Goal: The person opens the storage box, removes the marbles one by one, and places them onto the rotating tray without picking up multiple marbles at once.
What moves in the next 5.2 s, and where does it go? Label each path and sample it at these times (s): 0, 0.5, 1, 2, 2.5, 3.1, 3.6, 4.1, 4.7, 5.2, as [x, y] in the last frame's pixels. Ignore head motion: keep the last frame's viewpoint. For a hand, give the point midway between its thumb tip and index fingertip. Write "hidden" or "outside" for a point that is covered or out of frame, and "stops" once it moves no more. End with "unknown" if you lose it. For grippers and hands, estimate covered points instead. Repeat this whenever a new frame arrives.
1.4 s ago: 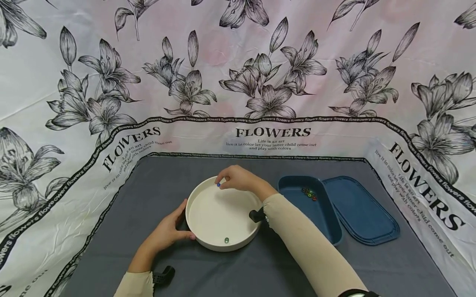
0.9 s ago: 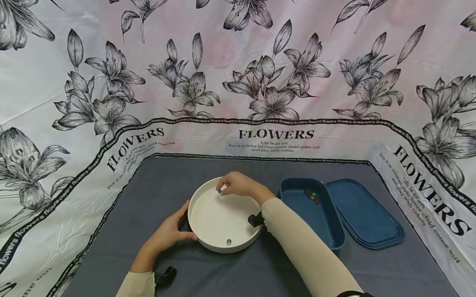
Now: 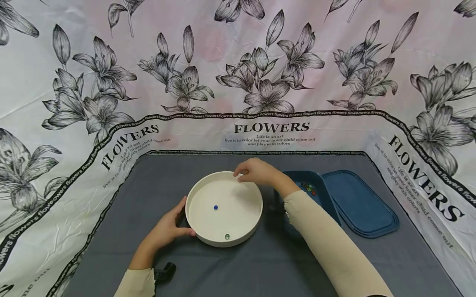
yellow marble: hidden hidden hidden hidden hidden hidden [311, 180] [292, 169] [257, 174] [227, 182]
right hand: [239, 178] [261, 171] [277, 171] [304, 177] [310, 186] [311, 190] [310, 179] [291, 167] [258, 174] [231, 182]

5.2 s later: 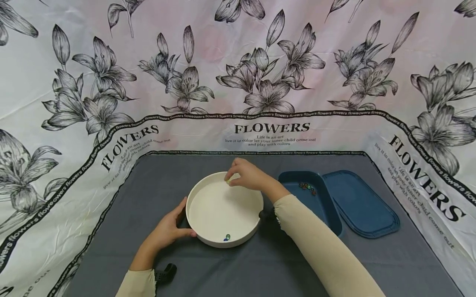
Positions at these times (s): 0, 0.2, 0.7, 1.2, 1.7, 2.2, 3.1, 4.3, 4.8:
yellow marble: [228, 182] [222, 185] [217, 192] [236, 204] stops
brownish glass marble: hidden hidden hidden hidden hidden hidden hidden [304, 172] [285, 167]
right hand: [231, 183] [224, 186] [221, 192] [233, 178] [268, 167] [294, 169] [308, 186] [305, 172] [286, 167]

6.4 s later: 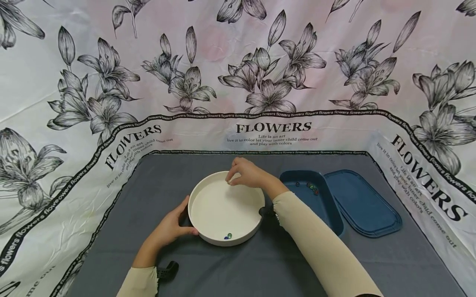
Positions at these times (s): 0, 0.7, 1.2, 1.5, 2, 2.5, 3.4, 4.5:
brownish glass marble: [228, 182] [220, 192] [228, 208] stops
right hand: [232, 182] [223, 193] [232, 181] [250, 171] [282, 165] [298, 168] [300, 181] [292, 177]

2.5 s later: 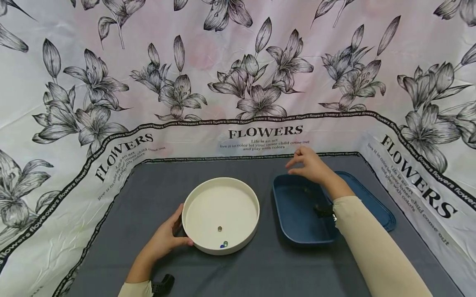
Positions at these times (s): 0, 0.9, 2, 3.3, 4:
red glass marble: hidden [290, 184] [283, 178] [233, 188] [211, 194]
right hand: [290, 171] [293, 184] [285, 180] [242, 187] [222, 193]

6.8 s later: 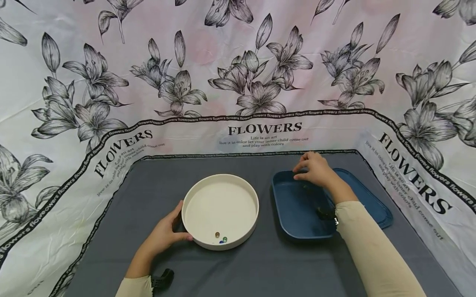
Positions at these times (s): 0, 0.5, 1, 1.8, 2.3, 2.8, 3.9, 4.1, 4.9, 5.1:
green glass marble: hidden hidden hidden [303, 179] [296, 173] [284, 178] [248, 170] [240, 172] [224, 178] [224, 181]
right hand: [297, 175] [303, 184] [306, 188] [304, 178] [298, 172] [283, 178] [247, 175] [239, 176] [224, 182] [223, 186]

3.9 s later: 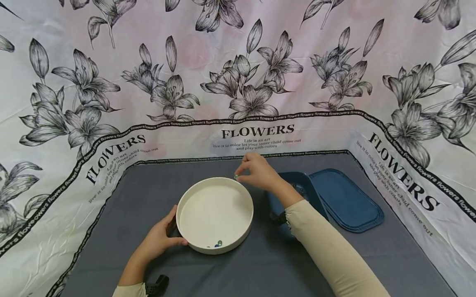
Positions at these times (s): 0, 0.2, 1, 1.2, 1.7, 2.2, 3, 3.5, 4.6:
green glass marble: [237, 177] [228, 178] [214, 184] [214, 187] [213, 196] [213, 212] [213, 212] [213, 212] hidden
right hand: [240, 178] [233, 180] [217, 185] [217, 189] [216, 198] [215, 195] [260, 167] [285, 168] [303, 179]

